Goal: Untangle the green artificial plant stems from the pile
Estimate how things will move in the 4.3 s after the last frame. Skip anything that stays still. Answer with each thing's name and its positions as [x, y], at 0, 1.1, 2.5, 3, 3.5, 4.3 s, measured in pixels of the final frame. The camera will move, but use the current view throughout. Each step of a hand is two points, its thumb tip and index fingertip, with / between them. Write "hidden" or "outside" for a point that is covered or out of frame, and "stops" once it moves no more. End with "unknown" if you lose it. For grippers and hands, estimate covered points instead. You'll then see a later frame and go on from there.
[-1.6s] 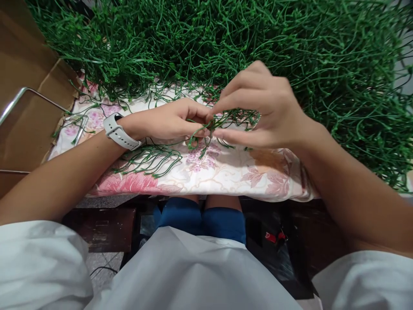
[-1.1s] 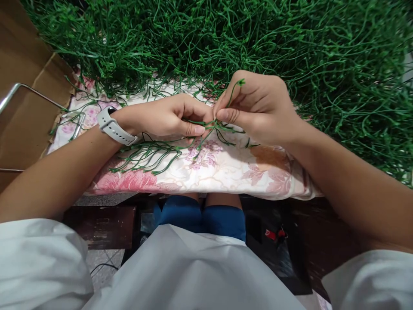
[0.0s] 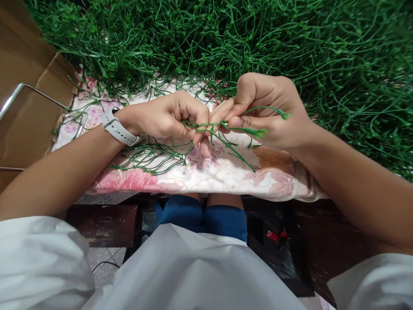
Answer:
tangled bunch of green artificial stems: [192, 132] [195, 120] [186, 132] [187, 132] [187, 133] [178, 120]
green artificial stem: [261, 108] [267, 91] hidden hidden hidden hidden
left hand: [217, 156]/[195, 140] [217, 139]/[191, 131] [217, 107]/[208, 103] [220, 118]/[208, 103] [218, 129]/[214, 112] [204, 98]/[202, 101]
right hand: [222, 126]/[241, 120] [228, 104]/[249, 94] unknown

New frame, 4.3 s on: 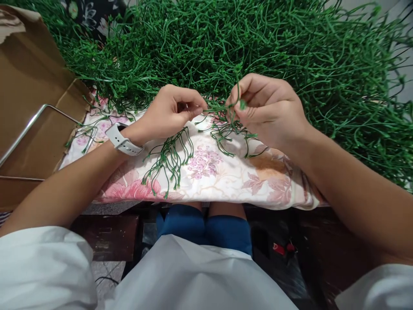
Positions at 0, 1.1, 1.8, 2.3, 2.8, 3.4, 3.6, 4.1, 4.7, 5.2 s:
tangled bunch of green artificial stems: [181, 133] [166, 140] [164, 143] [155, 128] [157, 140] [166, 141] [176, 133] [191, 120] [201, 120] [198, 118]
green artificial stem: hidden hidden [240, 122] outside hidden hidden hidden hidden hidden hidden
left hand: [204, 115]/[202, 117] [191, 107]/[196, 111] [193, 108]/[194, 111] [178, 84]/[175, 93] [192, 104]/[194, 107] [199, 119]/[210, 102] [199, 121]/[214, 105] [205, 123]/[213, 105] [206, 124]/[206, 116] [203, 115]/[204, 115]
right hand: [227, 111]/[233, 104] [280, 60]/[283, 61] [212, 128]/[215, 128] [326, 29]/[315, 75] [314, 46]/[305, 22] [230, 112]/[226, 107] [216, 124]/[214, 126] [221, 119]/[215, 122] [256, 75]/[268, 75] [249, 62]/[245, 88]

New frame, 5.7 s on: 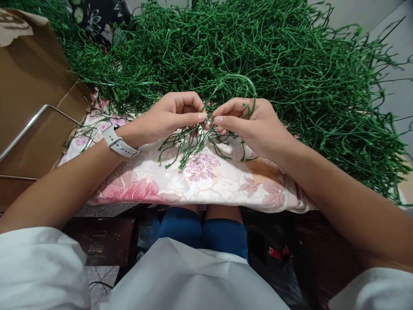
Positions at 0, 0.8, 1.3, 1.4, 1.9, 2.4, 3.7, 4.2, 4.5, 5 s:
tangled bunch of green artificial stems: [201, 123] [194, 134] [201, 122] [200, 122] [191, 144] [190, 104] [193, 108] [207, 122] [204, 138] [199, 123]
left hand: [214, 117]/[202, 121] [207, 152]/[186, 148] [215, 126]/[199, 125] [215, 126]/[199, 126] [210, 160]/[189, 155] [203, 104]/[186, 105] [207, 103]/[194, 105] [225, 122]/[207, 123] [223, 146]/[202, 143] [219, 126]/[200, 126]
right hand: [209, 123]/[214, 122] [220, 145]/[228, 154] [214, 124]/[215, 127] [210, 125]/[212, 130] [217, 159]/[226, 163] [219, 141]/[230, 140] [235, 104]/[245, 78] [216, 125]/[217, 129] [217, 142]/[224, 149] [227, 135]/[231, 141]

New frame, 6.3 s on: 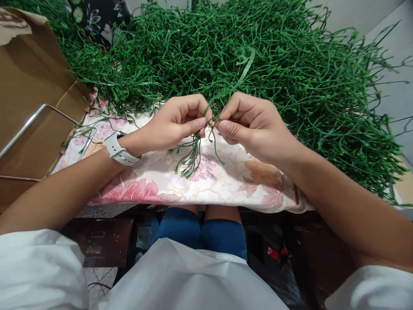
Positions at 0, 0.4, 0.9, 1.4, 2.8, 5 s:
tangled bunch of green artificial stems: [201, 127] [202, 145] [202, 152] [178, 123] [201, 122] [195, 113]
green artificial stem: [215, 145] [210, 170] [210, 184] [236, 179] hidden hidden
left hand: [224, 125]/[206, 128] [228, 161]/[200, 149] [225, 174]/[201, 163] [208, 130]/[184, 127] [220, 113]/[203, 114] [208, 111]/[194, 100]
right hand: [216, 135]/[225, 128] [214, 159]/[223, 154] [217, 168]/[231, 166] [235, 170]/[242, 168] [214, 128]/[215, 133] unknown

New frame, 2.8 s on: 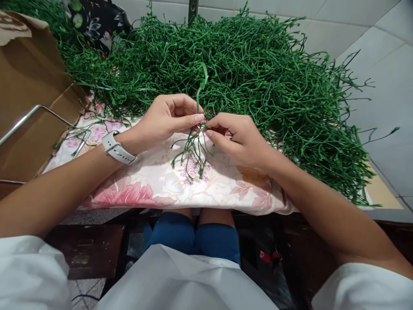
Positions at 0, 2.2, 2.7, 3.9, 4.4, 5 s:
tangled bunch of green artificial stems: [196, 127] [190, 119] [197, 132] [189, 129] [193, 122] [194, 123]
green artificial stem: hidden hidden hidden [214, 167] outside hidden
left hand: [213, 120]/[198, 120] [202, 118]/[190, 107] [213, 129]/[196, 119] [212, 125]/[187, 112] [201, 121]/[189, 109] [208, 119]/[190, 110]

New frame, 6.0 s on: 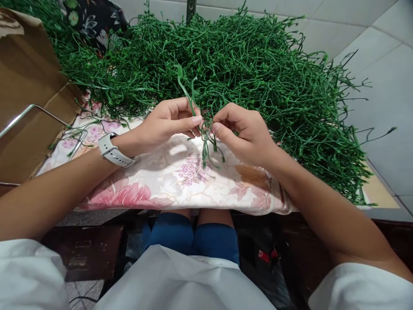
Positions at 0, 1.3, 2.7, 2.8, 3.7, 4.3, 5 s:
tangled bunch of green artificial stems: [200, 125] [174, 107] [196, 133] [196, 133] [192, 142] [178, 155] [191, 119]
green artificial stem: [216, 142] [266, 116] hidden hidden hidden hidden hidden
left hand: [211, 120]/[199, 122] [195, 95]/[181, 95] [205, 134]/[202, 124] [206, 135]/[202, 124] [204, 148]/[197, 139] [200, 164]/[188, 158] [198, 123]/[193, 106]
right hand: [212, 126]/[218, 134] [238, 113]/[243, 124] [213, 131]/[213, 129] [208, 136]/[209, 126] [209, 141]/[199, 145] [218, 155]/[206, 170] [296, 50]/[305, 42]

